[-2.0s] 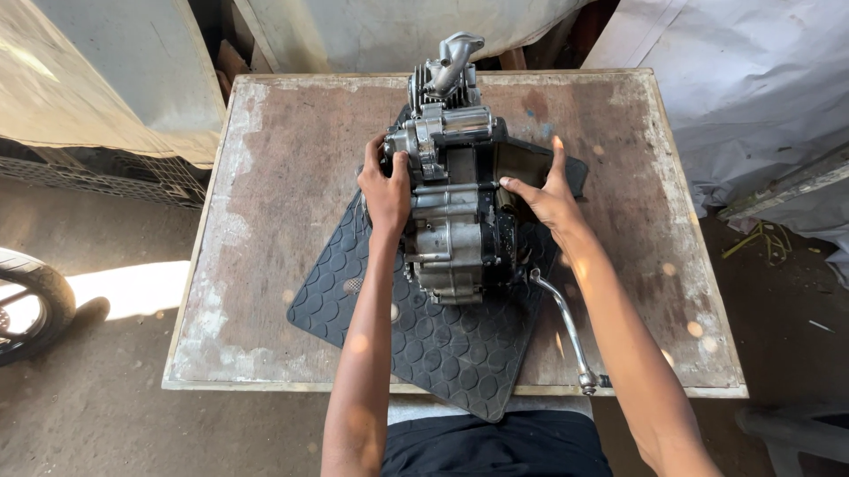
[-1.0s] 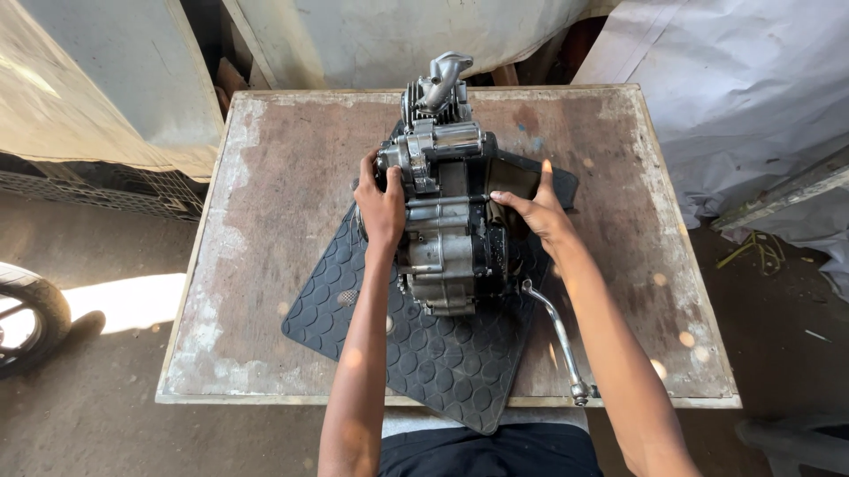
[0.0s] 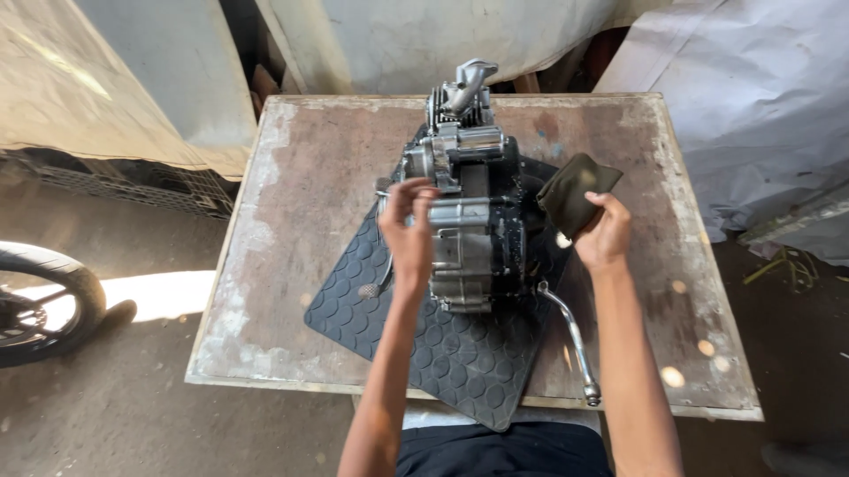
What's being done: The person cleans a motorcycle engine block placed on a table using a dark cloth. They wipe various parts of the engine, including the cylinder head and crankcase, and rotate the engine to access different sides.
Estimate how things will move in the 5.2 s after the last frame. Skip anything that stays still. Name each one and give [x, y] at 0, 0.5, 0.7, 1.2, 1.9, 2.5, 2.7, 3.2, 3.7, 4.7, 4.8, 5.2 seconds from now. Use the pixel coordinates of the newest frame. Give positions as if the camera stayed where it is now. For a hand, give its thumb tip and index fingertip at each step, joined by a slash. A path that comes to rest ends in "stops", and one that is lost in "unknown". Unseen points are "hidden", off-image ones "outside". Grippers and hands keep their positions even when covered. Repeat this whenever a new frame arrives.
dark olive cloth: [576, 193] [538, 209] [533, 211] [459, 144] [488, 222] [475, 220] [467, 218] [464, 217] [456, 217] [482, 209] stops
left hand: [427, 191]/[431, 178] [511, 204]/[508, 198] [538, 214]/[506, 184] [464, 166]/[459, 126] [516, 247]/[488, 203] [498, 245]/[475, 216] [515, 245]/[478, 214] [508, 238]/[470, 211] [488, 236]/[455, 210] [531, 224]/[497, 192] [520, 226]/[490, 194] [507, 231]/[485, 197]
right hand: [588, 197]/[588, 179] [538, 218]/[537, 197] [534, 220]/[532, 202] [549, 200]/[551, 191] [550, 211]/[547, 206] [568, 225]/[578, 223] [558, 223]/[568, 223] [545, 221]/[549, 218] [544, 230]/[547, 225] stops

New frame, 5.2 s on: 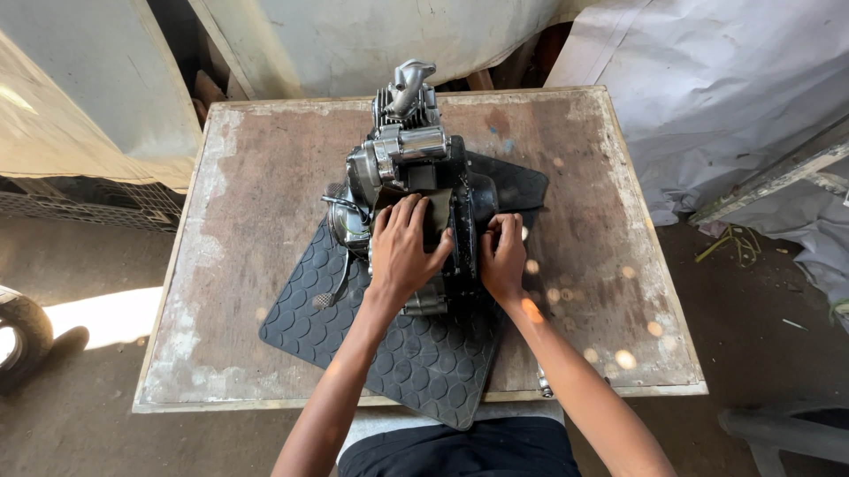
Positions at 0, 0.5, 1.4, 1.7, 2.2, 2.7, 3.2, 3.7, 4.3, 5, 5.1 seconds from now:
dark olive cloth: [417, 212] [406, 216] [356, 116] [398, 180] [404, 136] [427, 143] [432, 144] [444, 138] [447, 138] [449, 148] [454, 148]
left hand: [448, 230]/[425, 198] [433, 237]/[407, 202] [363, 132]/[355, 119] [432, 204]/[396, 156] [433, 147]/[388, 113] [455, 165]/[423, 122] [453, 177]/[422, 118] [481, 164]/[445, 107] [494, 172]/[450, 107] [477, 139]/[435, 108] [483, 145]/[438, 112]

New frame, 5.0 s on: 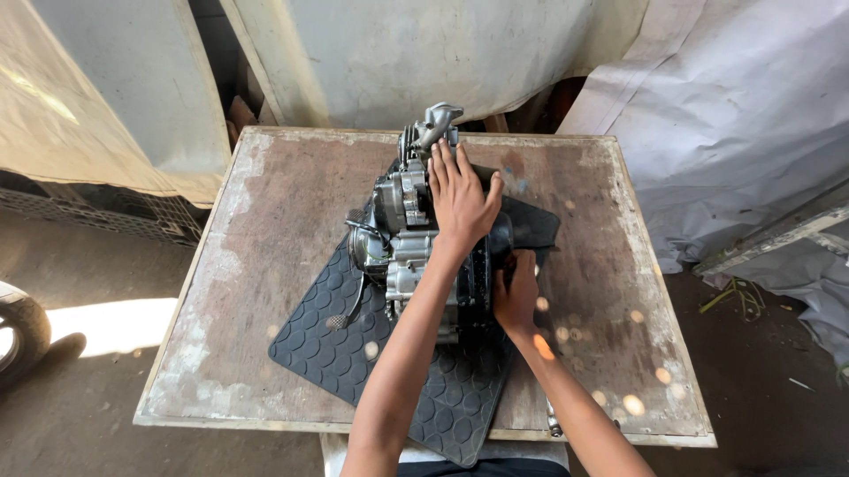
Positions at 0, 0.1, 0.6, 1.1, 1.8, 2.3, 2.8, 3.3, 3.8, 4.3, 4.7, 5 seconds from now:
dark olive cloth: [470, 183] [475, 183] [469, 179] [469, 185] [467, 183] [466, 181] [469, 178] [465, 186] [403, 118] [437, 165] [431, 158] [435, 165]
left hand: [498, 176]/[459, 145] [503, 182]/[461, 149] [502, 167]/[465, 163] [500, 181]/[466, 160] [492, 184]/[461, 165] [499, 214]/[460, 156] [491, 190]/[460, 140] [463, 192]/[474, 173] [431, 139]/[408, 158] [455, 173]/[424, 162] [440, 150]/[411, 180] [454, 188]/[424, 175]

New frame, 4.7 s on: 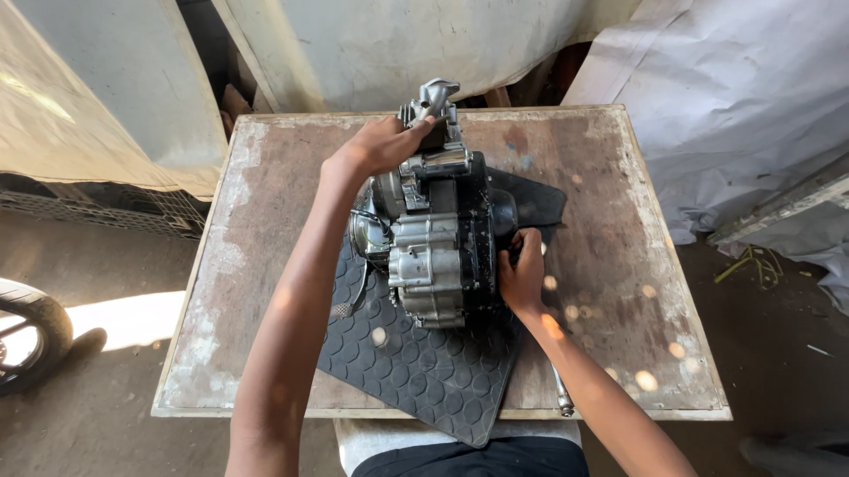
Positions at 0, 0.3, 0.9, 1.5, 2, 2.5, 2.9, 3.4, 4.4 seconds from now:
dark olive cloth: [427, 135] [432, 142] [411, 148] [414, 139] [414, 140] [403, 149] [422, 143] [420, 149] [410, 149]
left hand: [436, 126]/[408, 158] [453, 165]/[422, 153] [414, 176]/[405, 176] [443, 163]/[405, 147] [449, 155]/[411, 138] [442, 179]/[415, 139] [460, 169]/[431, 138] [450, 184]/[422, 136] [415, 160]/[398, 113]

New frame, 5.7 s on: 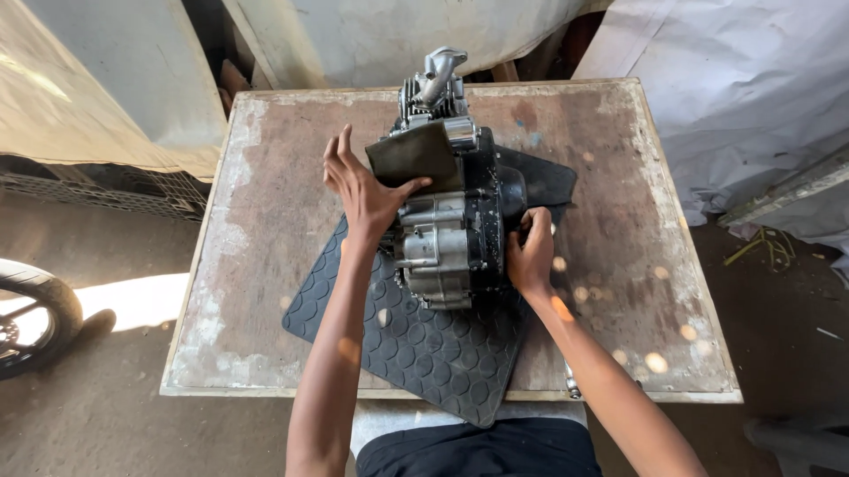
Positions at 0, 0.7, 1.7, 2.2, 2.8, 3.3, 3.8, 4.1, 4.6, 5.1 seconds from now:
dark olive cloth: [414, 158] [409, 122] [433, 125] [410, 131] [393, 134] [411, 122] [414, 119] [417, 119] [421, 120] [409, 123]
left hand: [430, 178]/[351, 124] [412, 117]/[403, 120] [440, 128]/[434, 123] [408, 143]/[393, 117] [386, 146]/[382, 129] [404, 131]/[410, 124] [414, 121]/[416, 116] [419, 130]/[423, 121] [431, 128]/[430, 117] [419, 137]/[410, 126]

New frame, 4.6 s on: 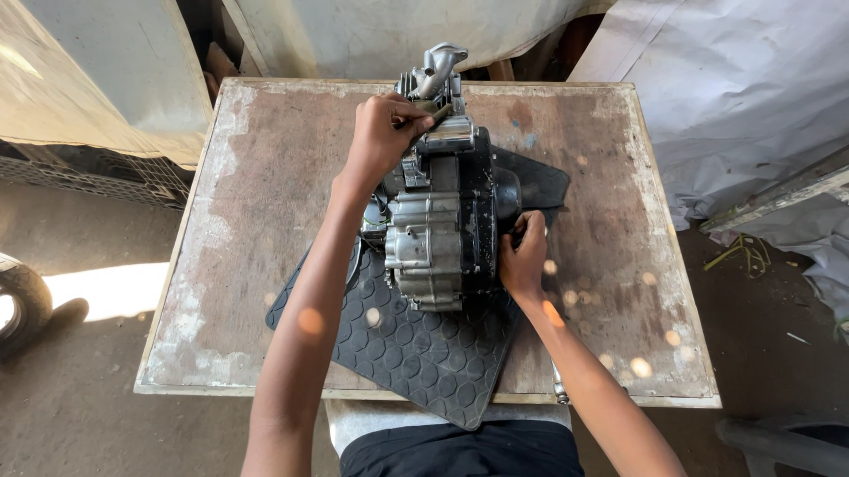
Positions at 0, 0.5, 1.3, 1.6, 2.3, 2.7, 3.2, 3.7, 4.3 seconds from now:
dark olive cloth: [424, 115] [412, 117] [411, 122] [413, 125] [402, 129] [400, 125] [401, 145] [389, 152] [385, 136]
left hand: [434, 124]/[433, 112] [421, 133]/[413, 120] [425, 141]/[385, 83] [421, 142]/[379, 82] [414, 152]/[371, 95] [417, 143]/[374, 97] [422, 172]/[378, 130] [413, 174]/[366, 137] [405, 140]/[367, 120]

